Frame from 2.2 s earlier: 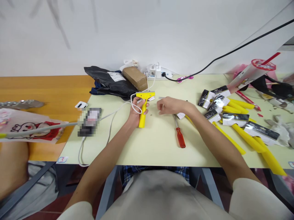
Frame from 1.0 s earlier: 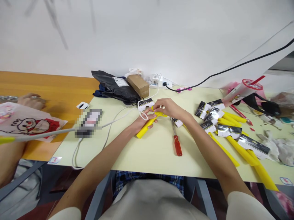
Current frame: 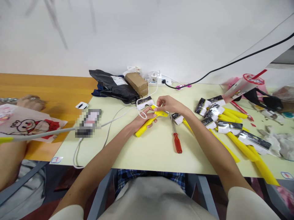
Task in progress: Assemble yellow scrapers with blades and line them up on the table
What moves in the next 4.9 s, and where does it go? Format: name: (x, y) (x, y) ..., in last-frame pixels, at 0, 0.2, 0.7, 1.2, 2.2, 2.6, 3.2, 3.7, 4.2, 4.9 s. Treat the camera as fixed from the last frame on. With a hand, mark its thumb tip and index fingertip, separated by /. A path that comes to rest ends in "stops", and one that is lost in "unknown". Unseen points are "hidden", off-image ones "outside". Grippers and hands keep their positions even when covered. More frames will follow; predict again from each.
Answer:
red-handled screwdriver: (175, 135) (175, 135) (175, 135) (175, 135) (164, 86) (166, 87) (162, 90) (163, 90) (167, 89) (166, 88)
left hand: (157, 115)/(155, 112) (157, 116)/(155, 112) (157, 116)/(155, 112) (155, 113)/(152, 109) (152, 111)/(149, 108) stops
right hand: (155, 109)/(158, 107) (157, 109)/(158, 107) (157, 109)/(157, 107) (171, 144)/(180, 141) (167, 81)/(166, 67) (169, 83)/(165, 69) (168, 87)/(160, 75) (167, 88)/(156, 70) (161, 86)/(167, 73) (164, 85)/(162, 71)

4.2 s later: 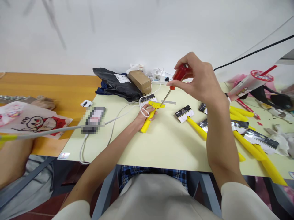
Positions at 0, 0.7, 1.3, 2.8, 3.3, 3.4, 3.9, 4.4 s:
right hand: (167, 83)/(173, 70) (170, 82)/(168, 68) (167, 87)/(171, 76) (169, 86)/(172, 75) (168, 86)/(171, 76) (169, 86)/(170, 76) (169, 87)/(170, 74) (168, 86)/(170, 70)

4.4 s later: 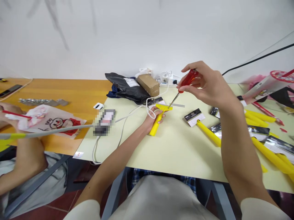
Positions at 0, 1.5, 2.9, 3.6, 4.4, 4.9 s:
red-handled screwdriver: (181, 90) (178, 91) (182, 91) (182, 92) (176, 94) (176, 93)
right hand: (180, 91)/(182, 75) (176, 90)/(181, 77) (180, 91)/(185, 77) (179, 92)/(182, 78) (173, 94)/(171, 81) (173, 92)/(169, 76)

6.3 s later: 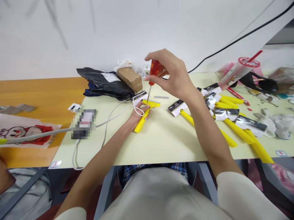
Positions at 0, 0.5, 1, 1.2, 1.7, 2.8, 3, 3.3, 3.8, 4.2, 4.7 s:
red-handled screwdriver: (152, 82) (151, 81) (149, 83) (149, 83) (149, 83) (150, 82) (151, 83) (152, 82) (151, 85) (162, 74) (168, 74)
right hand: (146, 77)/(144, 62) (147, 76)/(140, 59) (143, 81)/(139, 61) (144, 81)/(138, 63) (145, 81)/(140, 63) (148, 81)/(143, 63) (143, 82)/(142, 66) (146, 81)/(143, 63) (144, 85)/(146, 72) (158, 73)/(163, 56) (164, 71)/(168, 46)

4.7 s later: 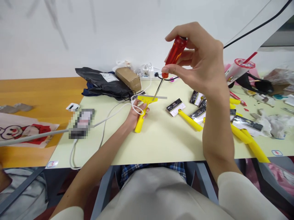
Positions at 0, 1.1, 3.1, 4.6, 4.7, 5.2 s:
yellow scraper: (144, 111) (144, 112) (150, 102) (173, 122) (175, 120) (198, 47)
red-handled screwdriver: (165, 73) (165, 75) hidden (202, 145) (203, 144) (201, 69)
black and white cardboard sleeve: (139, 95) (139, 95) (139, 95) (141, 97) (142, 97) (166, 110)
left hand: (148, 106)/(143, 101) (148, 104)/(142, 105) (156, 105)/(158, 92) (141, 103)/(141, 97) (140, 103)/(140, 96) (157, 121)/(166, 112)
right hand: (162, 70)/(165, 46) (157, 79)/(164, 68) (110, 164)/(146, 212) (181, 136)/(182, 132) (182, 135)/(182, 130) (176, 59)/(191, 57)

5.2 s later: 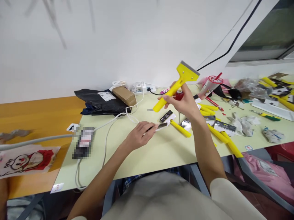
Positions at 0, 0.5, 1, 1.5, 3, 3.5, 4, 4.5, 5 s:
yellow scraper: (175, 87) (184, 63) (177, 67) (164, 77) (155, 77) (159, 76) (155, 76) (135, 77) (119, 90)
red-handled screwdriver: (179, 101) (191, 76) (185, 77) (173, 88) (163, 92) (164, 92) (164, 91) (167, 86) (146, 102)
black and white cardboard sleeve: (159, 126) (157, 98) (153, 93) (154, 95) (148, 91) (147, 89) (144, 84) (131, 82) (125, 95)
left hand: (153, 134)/(159, 128) (151, 104)/(158, 95) (146, 100)/(154, 94) (147, 102)/(150, 82) (137, 93)/(145, 78) (140, 95)/(145, 76) (137, 88)/(135, 82) (118, 80)/(115, 75) (110, 77)/(100, 69)
right hand: (162, 96)/(172, 90) (172, 66)/(178, 69) (166, 70)/(173, 76) (155, 77)/(164, 84) (151, 74)/(156, 87) (144, 89)/(159, 91) (146, 89)/(153, 87) (158, 71)/(156, 70) (130, 99)/(131, 95)

